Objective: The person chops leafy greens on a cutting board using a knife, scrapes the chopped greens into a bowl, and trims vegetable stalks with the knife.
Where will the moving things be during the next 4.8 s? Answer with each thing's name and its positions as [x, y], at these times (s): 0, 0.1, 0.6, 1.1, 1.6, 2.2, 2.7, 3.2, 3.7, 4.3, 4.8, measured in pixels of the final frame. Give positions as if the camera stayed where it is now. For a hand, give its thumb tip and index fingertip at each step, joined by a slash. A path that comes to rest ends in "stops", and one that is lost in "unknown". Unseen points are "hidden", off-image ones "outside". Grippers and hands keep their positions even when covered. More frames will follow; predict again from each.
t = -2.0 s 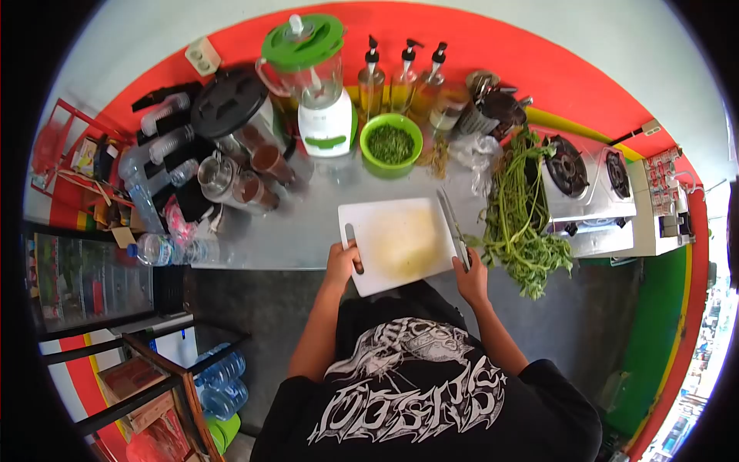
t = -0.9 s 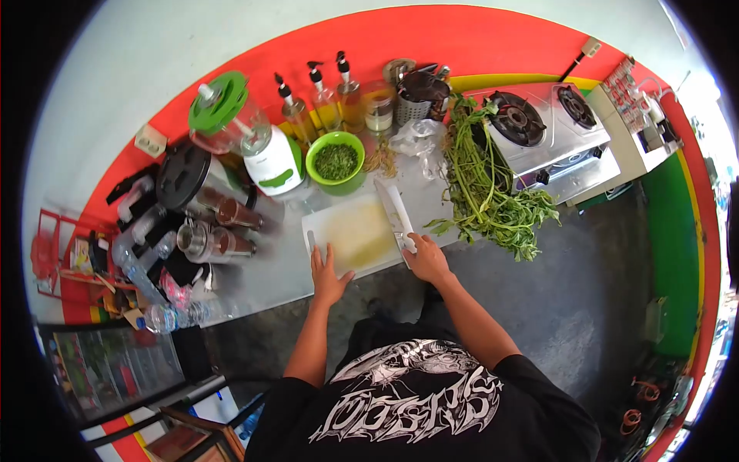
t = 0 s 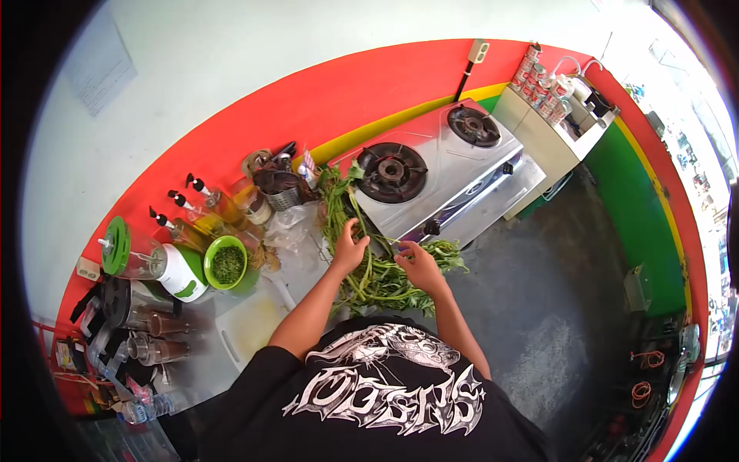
kitchen knife: [281, 295] [281, 295] [281, 295] [281, 295] [288, 306] [267, 333] [266, 323] [295, 294] [323, 249] [285, 272] [253, 334]
leafy green stalk: [357, 215] [357, 215] [338, 234] [210, 340] [242, 355] [243, 358] [237, 352] [235, 357] stops
brownish root end: hidden hidden hidden hidden [257, 336] [263, 330] [265, 328] [268, 322] [262, 253] hidden hidden
left hand: [368, 237]/[356, 220] [369, 231]/[351, 218] [339, 238]/[346, 231] [190, 329]/[192, 317] [244, 359]/[242, 350] [250, 355]/[250, 346] [244, 348]/[239, 340] [268, 330]/[264, 321] [268, 263]/[265, 264] [251, 340]/[248, 336] [238, 365]/[235, 362]
right hand: [396, 258]/[402, 245] [406, 258]/[411, 246] [381, 247]/[380, 239] [266, 310]/[265, 298] [300, 339]/[300, 325] [277, 363]/[287, 359] [275, 350]/[286, 345] [304, 316]/[314, 311] [331, 274]/[340, 270] [298, 293]/[302, 288] [266, 349]/[270, 342]

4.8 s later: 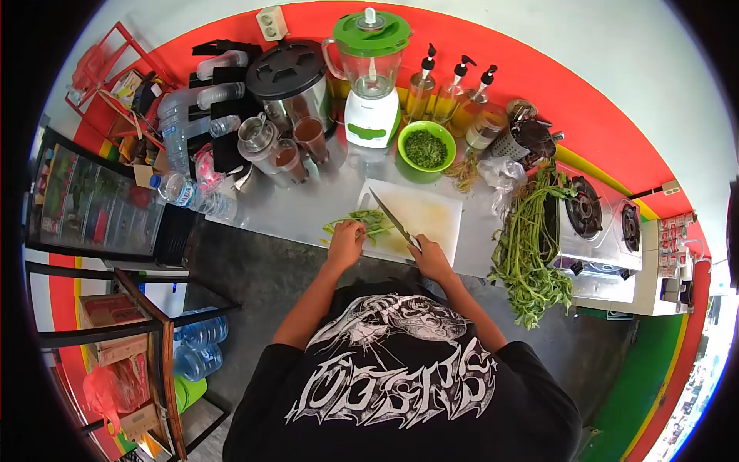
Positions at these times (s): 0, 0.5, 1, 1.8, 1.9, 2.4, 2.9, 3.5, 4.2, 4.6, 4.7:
kitchen knife: [396, 222] [392, 225] [433, 236] [427, 204] [432, 207] [428, 222] [403, 246] [364, 219] [390, 206] [414, 237] [417, 239]
leafy green stalk: [359, 224] [341, 220] [340, 194] [405, 254] [410, 255] [413, 252] [392, 227] [379, 222] [372, 222] [365, 215] [366, 215]
left hand: [362, 236]/[361, 231] [321, 205]/[321, 203] [316, 169]/[319, 166] [383, 260]/[385, 246] [380, 249]/[380, 235] [410, 271]/[411, 266] [381, 247]/[384, 236] [374, 245]/[375, 240] [369, 244]/[372, 232] [355, 227]/[360, 227] [354, 226]/[361, 230]
right hand: [410, 246]/[416, 243] [396, 253]/[403, 253] [422, 265]/[429, 266] [401, 242]/[403, 237] [406, 244]/[409, 238] [412, 254]/[418, 249] [406, 267]/[409, 259] [375, 253]/[389, 231] [388, 231]/[397, 213] [416, 240]/[411, 236] [420, 243]/[414, 245]

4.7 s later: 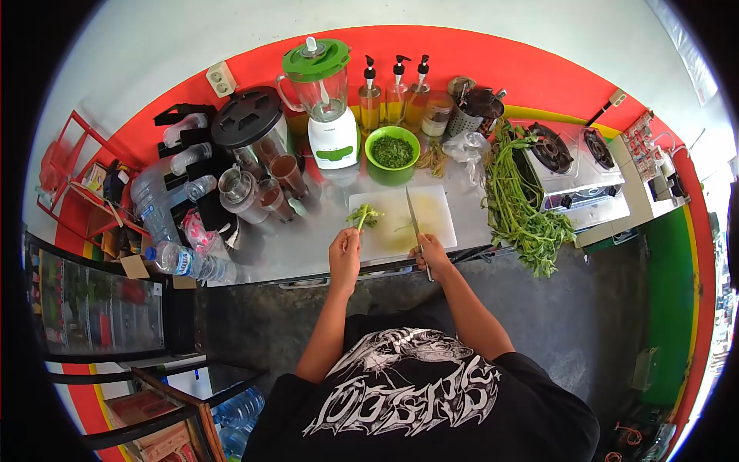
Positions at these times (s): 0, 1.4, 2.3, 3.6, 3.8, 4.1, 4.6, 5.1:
kitchen knife: [416, 229] [351, 228] [366, 210] [408, 227] [387, 218] [373, 223] [350, 249] [345, 258]
leafy green stalk: [363, 221] [375, 226] [387, 221] [363, 223] [362, 224] [366, 229] [353, 238] [344, 244]
left hand: [356, 232]/[364, 234] [360, 246]/[365, 244] [381, 221]/[380, 217] [357, 231]/[359, 217] [360, 241]/[364, 228] [358, 257]/[366, 247] [367, 264]/[366, 258] [362, 272]/[362, 266]
right hand: [420, 233]/[414, 237] [370, 257]/[366, 243] [393, 230]/[389, 209] [410, 229]/[410, 228] [399, 228]/[388, 230] [384, 235]/[368, 235] [373, 275]/[377, 245] [371, 280]/[368, 254]

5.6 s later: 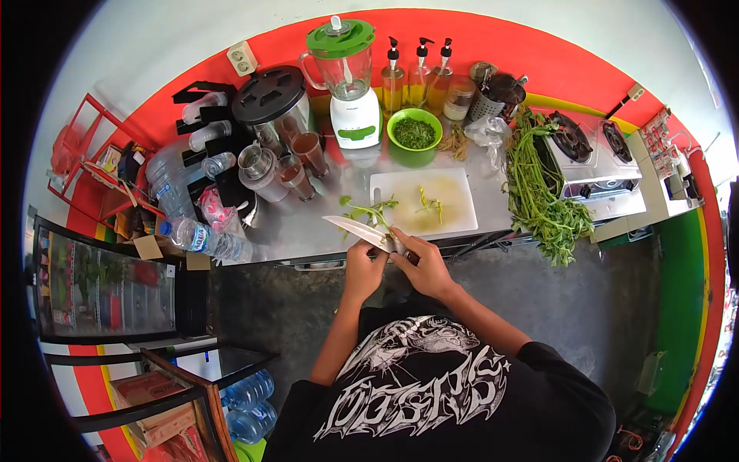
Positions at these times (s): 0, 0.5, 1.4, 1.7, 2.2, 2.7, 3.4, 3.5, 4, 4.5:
kitchen knife: [368, 233] [383, 217] [428, 210] [407, 222] [380, 223] [376, 226] [374, 209] [385, 194] [429, 201] [415, 213]
leafy green stalk: [372, 216] [381, 211] [381, 201] [386, 210] [394, 213] [391, 216] [389, 207] [393, 205] [379, 206] [387, 208]
left hand: [388, 248]/[387, 241] [397, 241]/[398, 238] [374, 222]/[379, 215] [376, 223]/[384, 222] [385, 237]/[386, 232] [389, 238]/[387, 231] [388, 230]/[388, 223] [387, 227]/[388, 221] [367, 216]/[371, 212] [383, 225]/[384, 220]
right hand: [395, 259]/[394, 227] [406, 245]/[406, 223] [431, 220]/[427, 213] [411, 232]/[402, 222] [402, 251]/[399, 231] [396, 253]/[394, 227] [396, 238]/[394, 220] [403, 225]/[403, 209] [433, 213]/[433, 209] [425, 232]/[423, 214]

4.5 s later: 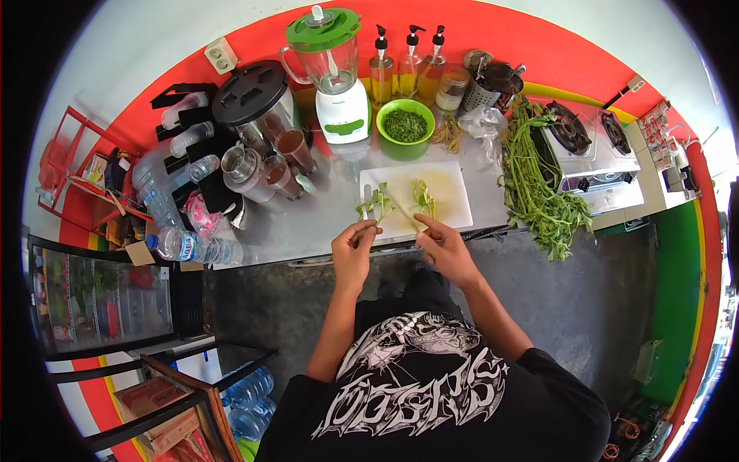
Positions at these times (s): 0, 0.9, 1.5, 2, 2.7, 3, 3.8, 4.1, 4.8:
kitchen knife: [406, 216] [368, 224] [355, 203] [421, 199] [397, 208] [396, 209] [421, 184] [417, 181] [456, 195]
leafy green stalk: [378, 210] [391, 240] [367, 219] [372, 209] [383, 225] [388, 223] [372, 236] [357, 225] [337, 210]
left hand: [374, 229]/[374, 223] [385, 249]/[388, 244] [360, 240]/[363, 233] [363, 221]/[366, 219] [375, 232]/[379, 229] [376, 241]/[379, 238] [363, 250]/[363, 244] [349, 241]/[349, 237] [334, 233]/[332, 222]
right hand: [418, 237]/[416, 216] [398, 251]/[397, 229] [373, 231]/[374, 213] [424, 206]/[422, 215] [409, 223]/[389, 220] [407, 221]/[393, 217] [424, 192]/[427, 191] [433, 195]/[432, 203] [458, 215]/[461, 206]

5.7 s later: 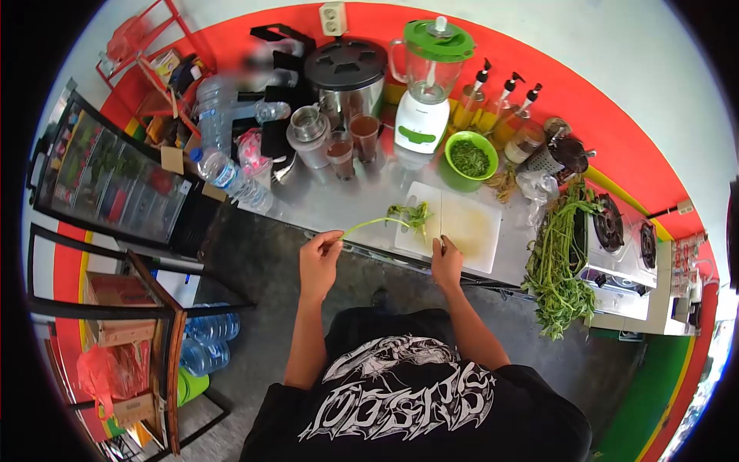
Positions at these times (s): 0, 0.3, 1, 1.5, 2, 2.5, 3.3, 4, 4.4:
kitchen knife: [441, 226] [486, 239] [486, 238] [468, 233] [464, 232] [463, 226] [429, 223] [398, 246] [389, 250]
leafy green stalk: [372, 223] [456, 217] [471, 231] [464, 231] [460, 231] [443, 242] [409, 200] [402, 211] [391, 217]
left hand: [339, 243]/[340, 232] [431, 223]/[432, 218] [451, 242]/[455, 233] [429, 249]/[434, 247] [428, 249]/[432, 247] [424, 246]/[428, 241] [421, 231]/[424, 215] [414, 244]/[418, 229] [401, 245]/[409, 230]
right hand: [437, 241]/[441, 240] [480, 260]/[474, 271] [483, 261]/[478, 267] [465, 255]/[469, 262] [467, 257]/[470, 262] [462, 252]/[468, 254] [443, 264]/[431, 269] [417, 290]/[429, 255] [408, 292]/[419, 257]

